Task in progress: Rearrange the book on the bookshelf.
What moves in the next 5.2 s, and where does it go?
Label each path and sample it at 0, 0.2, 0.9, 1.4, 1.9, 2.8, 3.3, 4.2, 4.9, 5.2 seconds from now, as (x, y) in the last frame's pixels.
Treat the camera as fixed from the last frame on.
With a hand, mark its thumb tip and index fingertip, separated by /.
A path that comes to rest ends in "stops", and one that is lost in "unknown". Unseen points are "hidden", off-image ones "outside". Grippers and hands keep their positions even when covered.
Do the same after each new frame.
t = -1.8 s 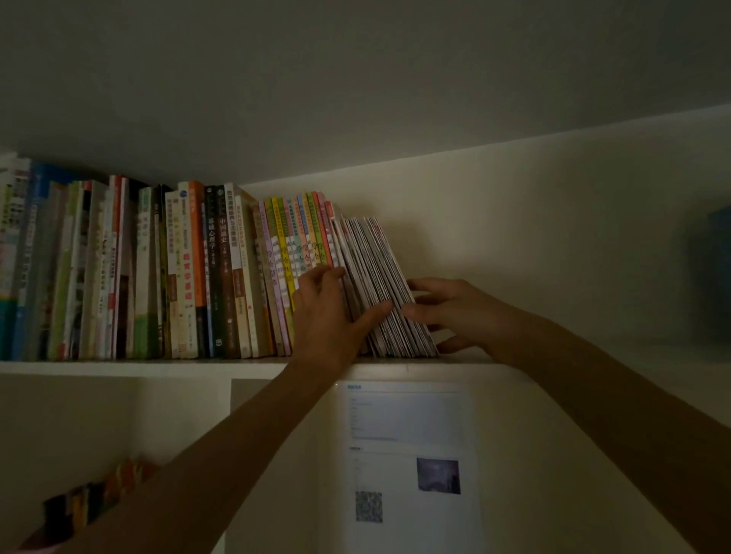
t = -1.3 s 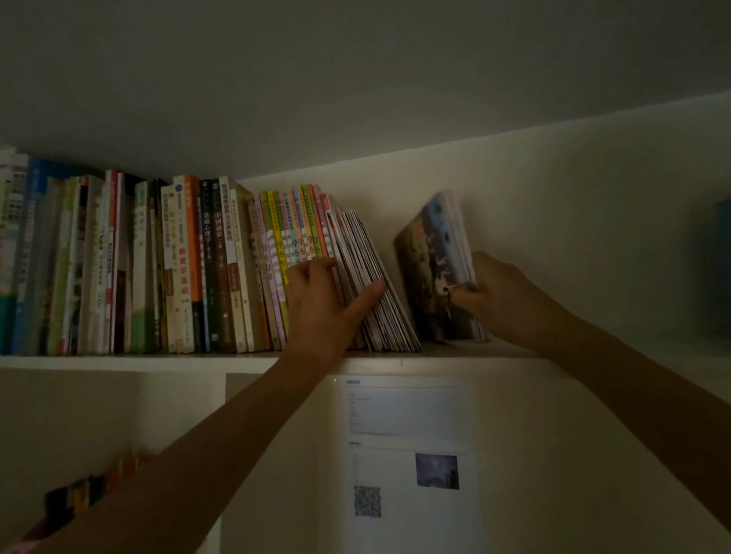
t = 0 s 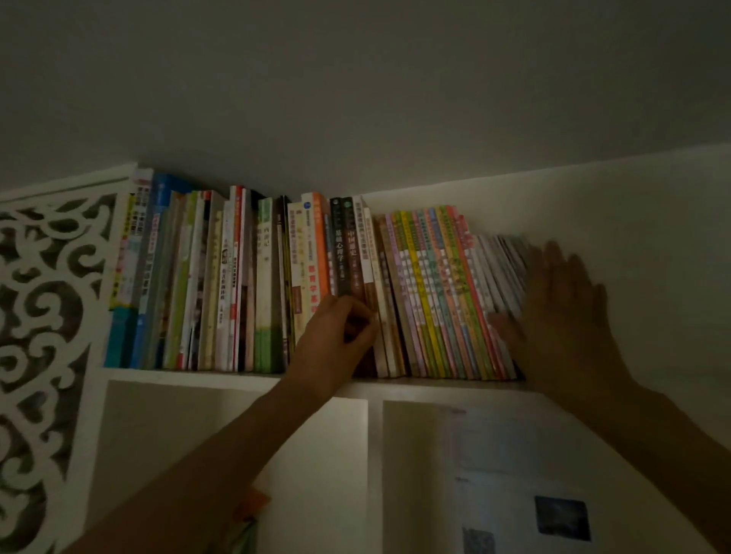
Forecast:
bunch of thin magazines: (521, 268) (556, 299) stops
pair of light blue illustrated books: (332, 257) (332, 257) (332, 257) (332, 257) (331, 286) (274, 263) (189, 268) (364, 414) (392, 347) (343, 303)
pair of dark-spined books: (347, 268) (347, 268) (347, 268) (358, 291) (360, 290) (341, 268) stops
left hand: (378, 319)/(373, 312) (347, 287)/(346, 280) (319, 228)/(320, 188) (321, 219)/(327, 199) (326, 223)/(336, 205) (272, 223)/(274, 208) (112, 195)/(136, 187) (326, 285)/(357, 307) (350, 332)/(351, 271) (317, 291)/(302, 268)
right hand: (493, 301)/(532, 248) (378, 272)/(375, 245) (322, 236)/(350, 171) (335, 236)/(350, 188) (334, 236)/(350, 188) (345, 277)/(359, 239) (277, 263)/(275, 265) (397, 344)/(390, 302) (420, 300)/(420, 285) (401, 260)/(425, 251)

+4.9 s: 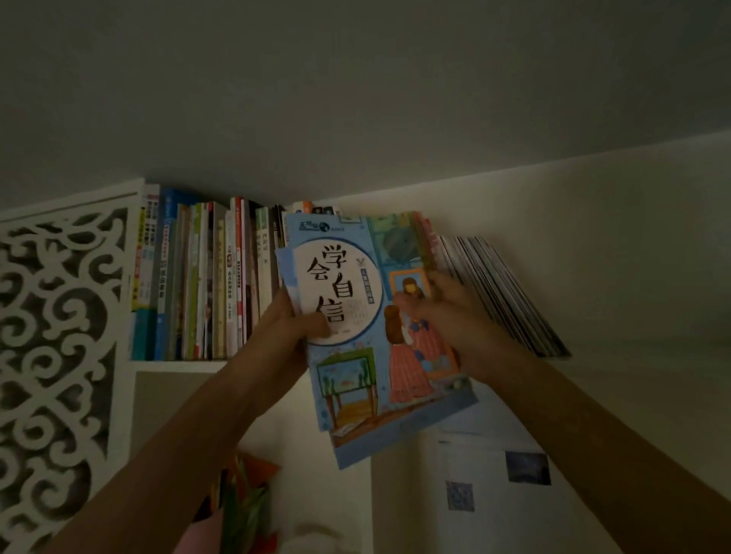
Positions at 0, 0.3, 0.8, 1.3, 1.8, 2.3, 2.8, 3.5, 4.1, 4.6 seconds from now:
pair of light blue illustrated books: (371, 331) (331, 298) (306, 287) (311, 282) (351, 259) (386, 260) (402, 287) (380, 283) stops
set of thin books with colourful spines: (432, 246) (432, 246) (408, 274) (425, 273) (440, 274) (440, 274) (441, 283) (428, 289) stops
left hand: (336, 321)/(336, 272) (309, 289)/(296, 271) (296, 284)/(264, 258) (304, 274)/(267, 247) (344, 263)/(311, 224) (407, 272)/(361, 231) (428, 310)/(391, 245) (395, 315)/(384, 266) (278, 305)/(271, 262) (304, 315)/(288, 251)
right hand: (393, 293)/(395, 279) (377, 261)/(398, 252) (386, 277)/(443, 217) (399, 281)/(454, 211) (416, 279)/(473, 208) (415, 279)/(469, 208) (454, 289)/(466, 215) (453, 259)/(468, 233) (324, 282)/(369, 252) (308, 287)/(351, 268)

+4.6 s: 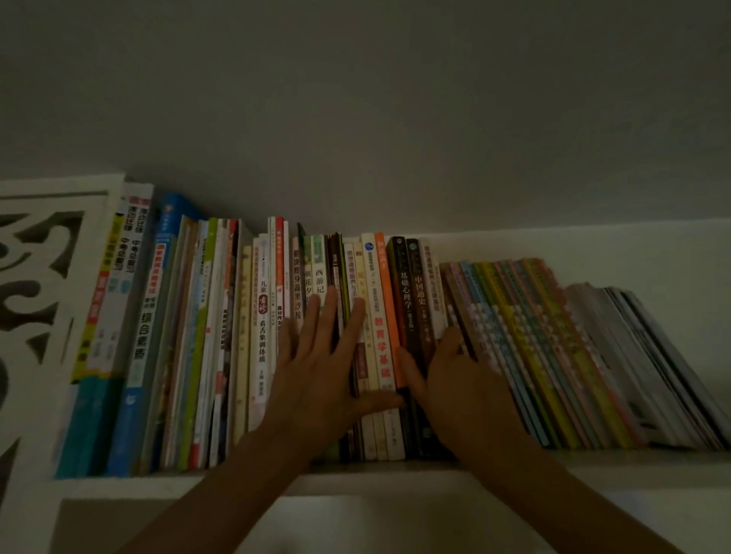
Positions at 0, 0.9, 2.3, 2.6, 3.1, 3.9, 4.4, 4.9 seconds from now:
cream textbook and white book held together: (361, 343) (365, 357) (353, 310) (356, 317) (356, 306) (462, 295) (432, 329) (414, 330)
pair of dark-spined books: (413, 326) (413, 326) (413, 326) (413, 326) (413, 326) (454, 302) (471, 326) (474, 325)
left hand: (408, 394)/(363, 296) (353, 258)/(361, 226) (389, 328)/(353, 316) (371, 311)/(360, 301) (351, 292)/(336, 272) (458, 263)/(465, 250) (419, 307)/(406, 296) (401, 316)/(364, 253)
right hand: (393, 349)/(440, 324) (389, 265)/(360, 223) (399, 349)/(419, 275) (407, 355)/(425, 281) (418, 355)/(408, 302) (431, 339)/(428, 296) (452, 334)/(439, 299) (432, 350)/(437, 297)

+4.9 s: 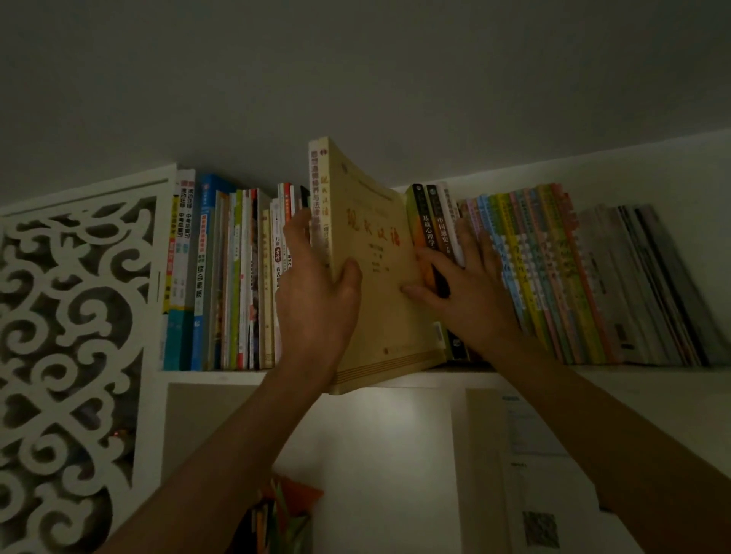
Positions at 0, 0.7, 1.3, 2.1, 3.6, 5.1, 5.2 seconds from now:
cream textbook and white book held together: (368, 265) (370, 264) (372, 270) (367, 231) (386, 281) (376, 269) (376, 269)
pair of dark-spined books: (439, 260) (436, 270) (435, 271) (431, 269) (401, 276) (322, 306) (322, 306)
left hand: (351, 254)/(318, 207) (353, 252)/(324, 194) (402, 265)/(360, 212) (389, 274)/(366, 212) (407, 297)/(384, 238) (517, 350)/(506, 248) (520, 350)/(510, 248)
right hand: (404, 283)/(416, 239) (403, 325)/(418, 238) (404, 314)/(416, 238) (411, 297)/(413, 243) (401, 313)/(408, 249) (540, 291)/(603, 238) (542, 291)/(602, 233)

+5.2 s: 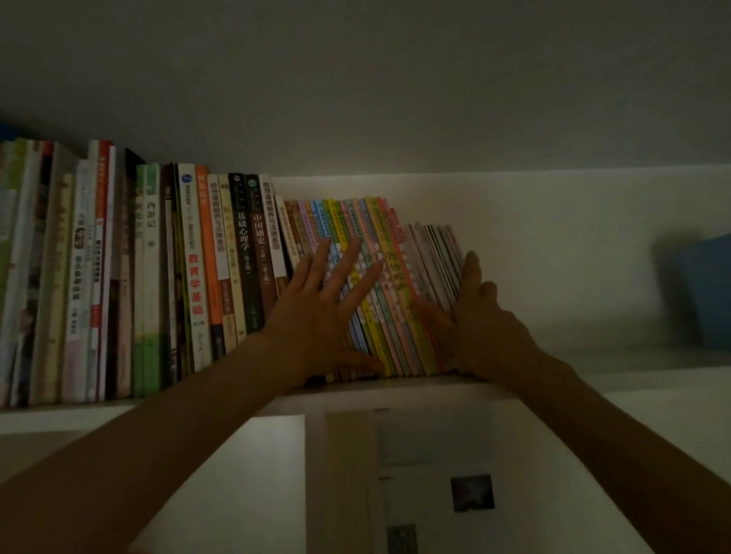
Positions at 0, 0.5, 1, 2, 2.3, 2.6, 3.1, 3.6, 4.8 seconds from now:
left hand: (388, 362)/(383, 252) (359, 347)/(320, 246) (172, 348)/(152, 255) (145, 330)/(133, 262) (131, 331)/(129, 270) (116, 314)/(107, 237) (132, 325)/(136, 281) (62, 293)/(85, 241) (98, 199)/(93, 169)
right hand: (412, 299)/(466, 245) (392, 332)/(406, 263) (240, 302)/(291, 240) (136, 202)/(158, 153) (135, 172)/(118, 144) (131, 172)/(103, 136) (116, 151)/(125, 157) (106, 142)/(118, 119) (108, 149)/(132, 154)

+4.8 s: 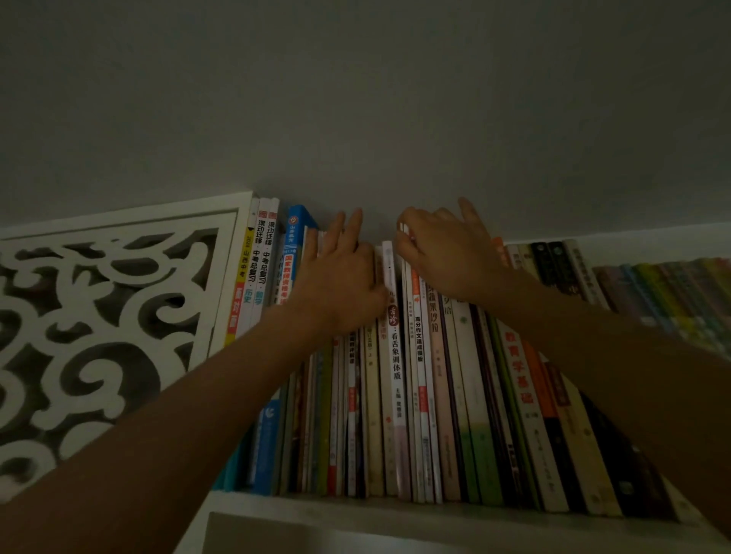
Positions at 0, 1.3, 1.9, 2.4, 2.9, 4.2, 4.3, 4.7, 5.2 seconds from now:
cream textbook with gold lettering: (372, 383) (365, 359) (360, 337) (395, 350) (688, 365) (706, 339) (702, 332) (698, 376) (671, 374)
set of thin books with colourful spines: (691, 306) (691, 306) (691, 306) (691, 306) (691, 306) outside outside outside outside
left hand: (391, 277)/(374, 249) (386, 226)/(394, 229) (369, 313)/(375, 306) (410, 337)/(361, 245) (646, 334)/(668, 238) (676, 344)/(624, 239) (701, 342)/(643, 246) outside/(632, 291) (673, 409)/(589, 291)
right hand: (401, 231)/(407, 234) (396, 226)/(399, 230) (435, 389)/(402, 352) (637, 326)/(664, 285) (641, 375)/(673, 284) (673, 381)/(630, 315) (667, 382)/(632, 318) (683, 380)/(632, 314) (679, 354)/(623, 304)

